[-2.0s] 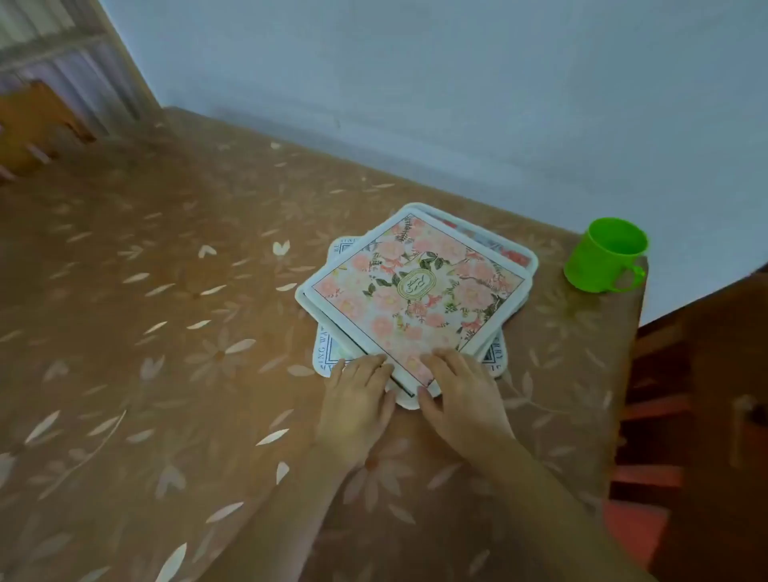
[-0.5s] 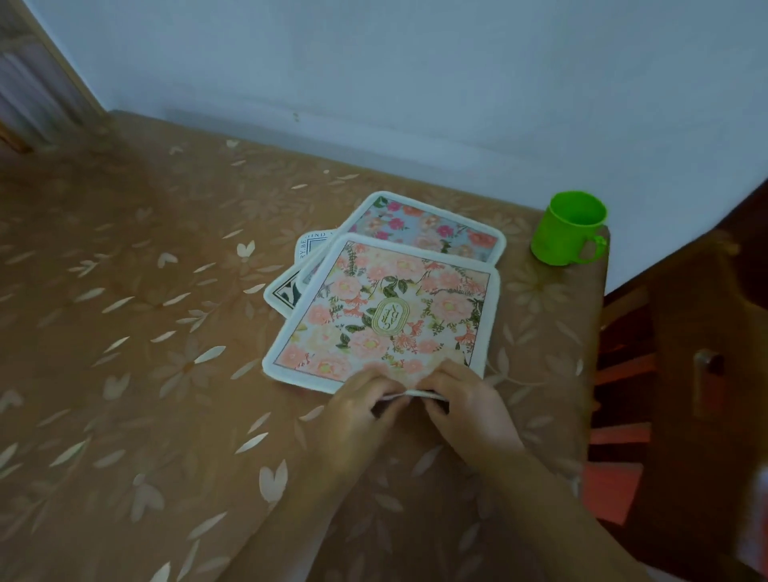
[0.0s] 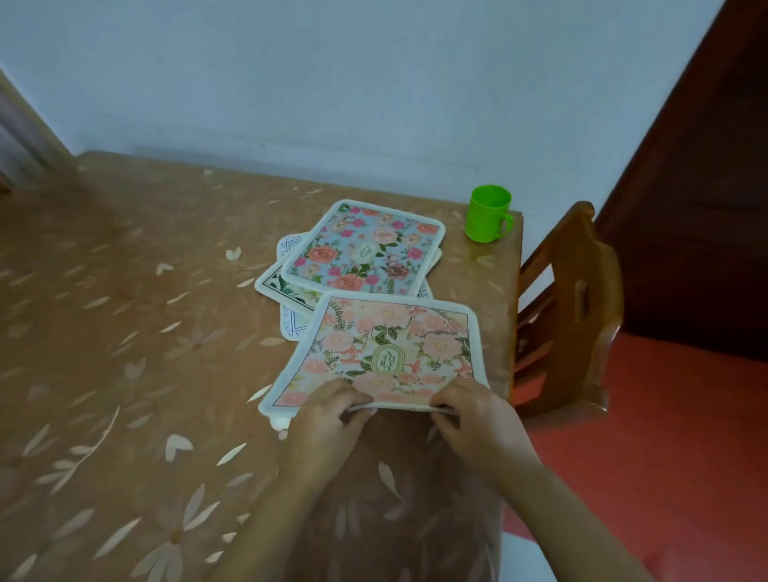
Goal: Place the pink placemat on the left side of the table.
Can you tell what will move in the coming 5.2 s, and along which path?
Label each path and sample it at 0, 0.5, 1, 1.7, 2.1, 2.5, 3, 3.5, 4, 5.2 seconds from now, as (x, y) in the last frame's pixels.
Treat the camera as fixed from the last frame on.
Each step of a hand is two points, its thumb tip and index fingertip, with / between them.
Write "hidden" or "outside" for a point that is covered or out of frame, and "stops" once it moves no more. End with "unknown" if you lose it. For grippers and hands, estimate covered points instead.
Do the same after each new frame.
pink floral placemat: (386, 358) (402, 521) outside hidden hidden outside outside outside outside outside
left hand: (371, 410)/(371, 404) (396, 535)/(404, 541) outside unknown
right hand: (435, 405)/(430, 400) (458, 534)/(451, 526) outside unknown

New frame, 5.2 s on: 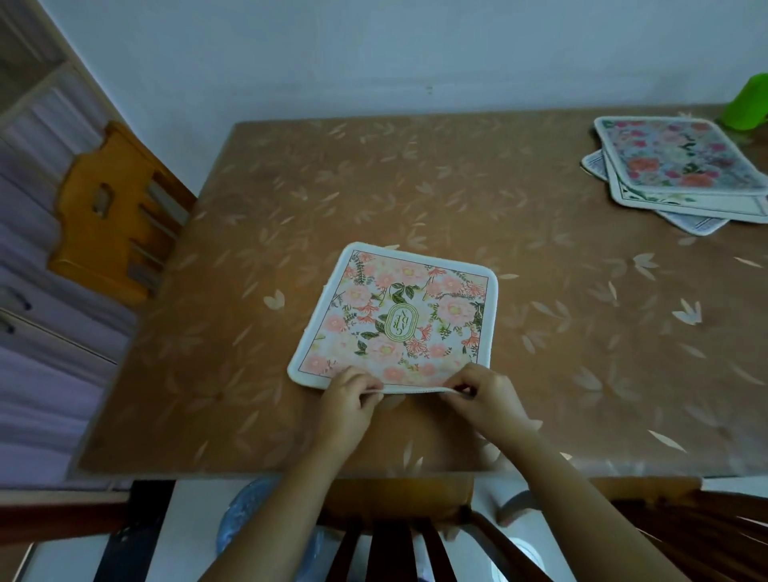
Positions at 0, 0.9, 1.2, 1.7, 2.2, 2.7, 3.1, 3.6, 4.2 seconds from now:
pink floral placemat: (401, 320) (361, 338) (352, 343) (360, 341) (418, 339) (408, 336) (397, 331) (373, 327) (346, 331)
left hand: (378, 391)/(378, 383) (352, 420)/(350, 414) (312, 427)/(313, 426) (312, 439)/(314, 441) (399, 414)/(404, 405) (376, 401)/(378, 397) (377, 406)/(377, 396) (355, 403)/(353, 397) (302, 406)/(298, 396)
right hand: (442, 394)/(444, 393) (363, 413)/(361, 415) (353, 425)/(352, 418) (406, 412)/(405, 407) (431, 414)/(434, 410) (472, 435)/(482, 424) (446, 409)/(454, 411) (409, 403)/(412, 402) (358, 402)/(359, 406)

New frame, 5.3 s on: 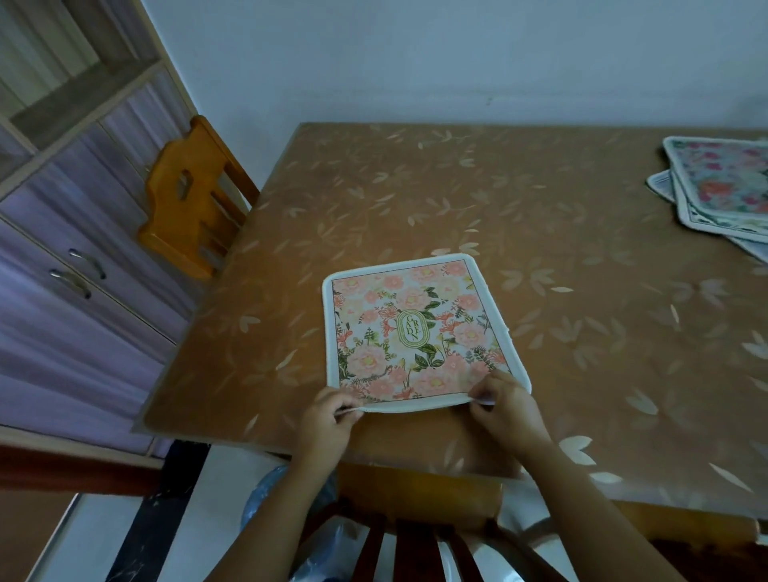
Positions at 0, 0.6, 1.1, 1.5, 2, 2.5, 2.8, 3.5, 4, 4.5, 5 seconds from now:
pink floral placemat: (413, 329) (438, 331) (420, 331) (420, 336) stops
left hand: (358, 410)/(360, 408) (360, 415)/(362, 413) (363, 420)/(361, 406) (366, 422)/(358, 421) (364, 426)/(358, 424) (364, 428)/(357, 426) (369, 428)/(362, 423) (410, 361)/(409, 330) (413, 296)/(411, 270) (403, 322)/(390, 291) (403, 386)/(388, 347)
right hand: (473, 405)/(471, 400) (509, 438)/(510, 428) (491, 438)/(494, 430) (488, 436)/(494, 433) (488, 441)/(494, 439) (488, 443)/(495, 442) (475, 446)/(480, 427) (425, 372)/(423, 328) (428, 306)/(435, 272) (443, 333)/(463, 300) (434, 399)/(457, 360)

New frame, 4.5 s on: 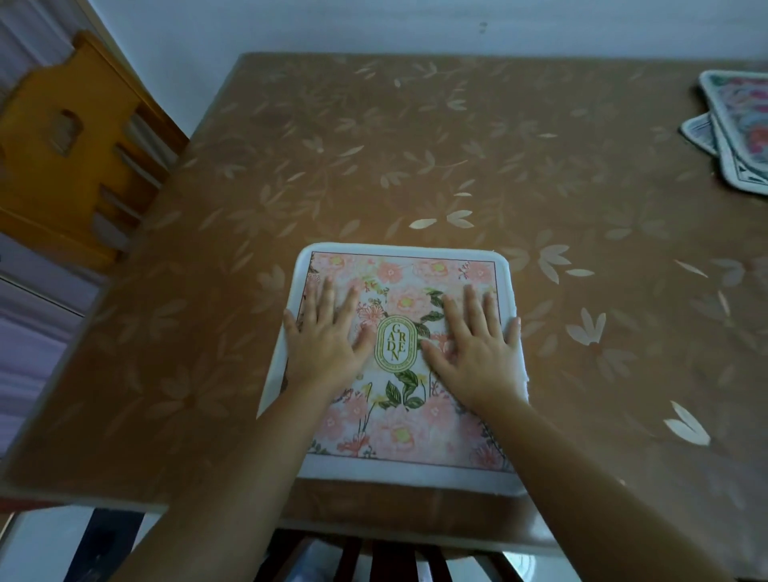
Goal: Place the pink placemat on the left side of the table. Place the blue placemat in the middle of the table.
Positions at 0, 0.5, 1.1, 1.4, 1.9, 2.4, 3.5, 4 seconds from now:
left hand: (372, 321)/(354, 279) (371, 413)/(351, 358) (353, 489)/(350, 433) outside/(359, 549) outside unknown
right hand: (425, 338)/(451, 290) (412, 435)/(444, 376) (392, 513)/(406, 446) outside outside unknown

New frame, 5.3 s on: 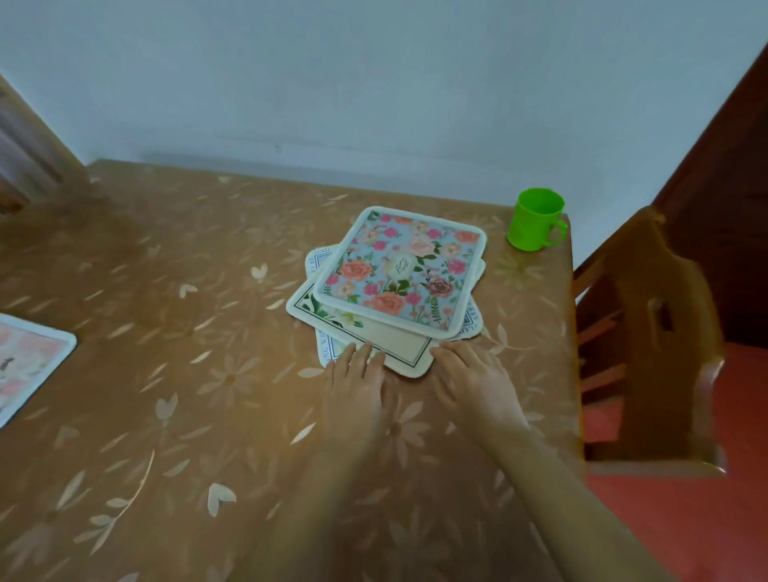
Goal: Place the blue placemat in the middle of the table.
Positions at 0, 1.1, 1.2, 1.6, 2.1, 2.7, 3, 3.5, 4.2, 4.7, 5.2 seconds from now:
blue floral placemat: (401, 265) (402, 265) (401, 265) (398, 277) (391, 356) (380, 474) (345, 500) (225, 503) (216, 488) (203, 491) (199, 498)
left hand: (384, 375)/(377, 352) (394, 326)/(386, 315) (391, 318)/(386, 314) (384, 335)/(382, 331) (390, 427)/(385, 420) (342, 571)/(344, 558) outside outside (122, 568)/(130, 553) outside outside
right hand: (439, 379)/(437, 355) (417, 331)/(417, 322) (416, 329)/(416, 323) (413, 342)/(412, 334) (422, 436)/(422, 431) outside outside outside outside outside outside

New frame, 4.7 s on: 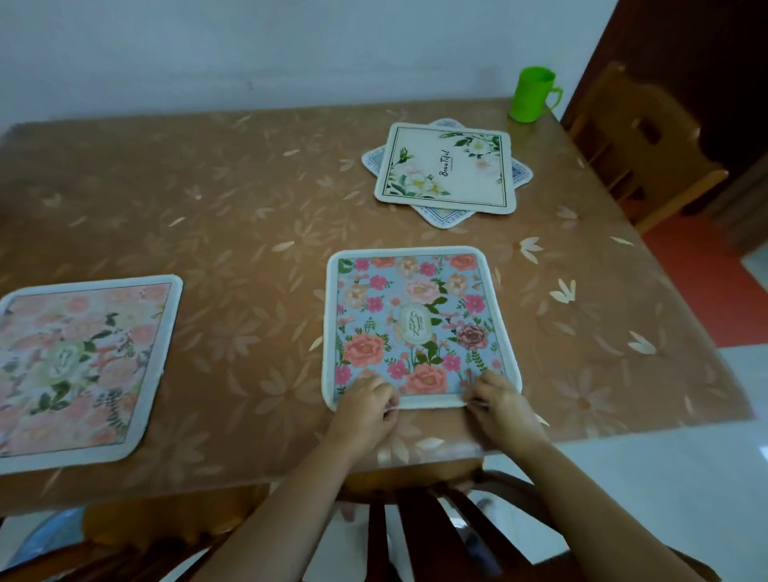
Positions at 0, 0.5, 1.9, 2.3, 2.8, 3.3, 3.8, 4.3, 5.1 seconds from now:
blue floral placemat: (415, 323) (412, 330) (413, 346) stops
left hand: (393, 403)/(393, 400) (392, 418)/(391, 406) (383, 436)/(380, 431) (381, 433)/(380, 429) (383, 437)/(381, 433) (385, 433)/(378, 385) (393, 358)/(386, 322) (384, 291)/(375, 263) (393, 381)/(379, 343)
right hand: (474, 404)/(471, 401) (471, 409)/(469, 401) (478, 433)/(477, 423) (474, 432)/(475, 424) (474, 433)/(476, 426) (453, 419)/(456, 380) (412, 366)/(417, 319) (408, 297)/(417, 262) (447, 398)/(468, 353)

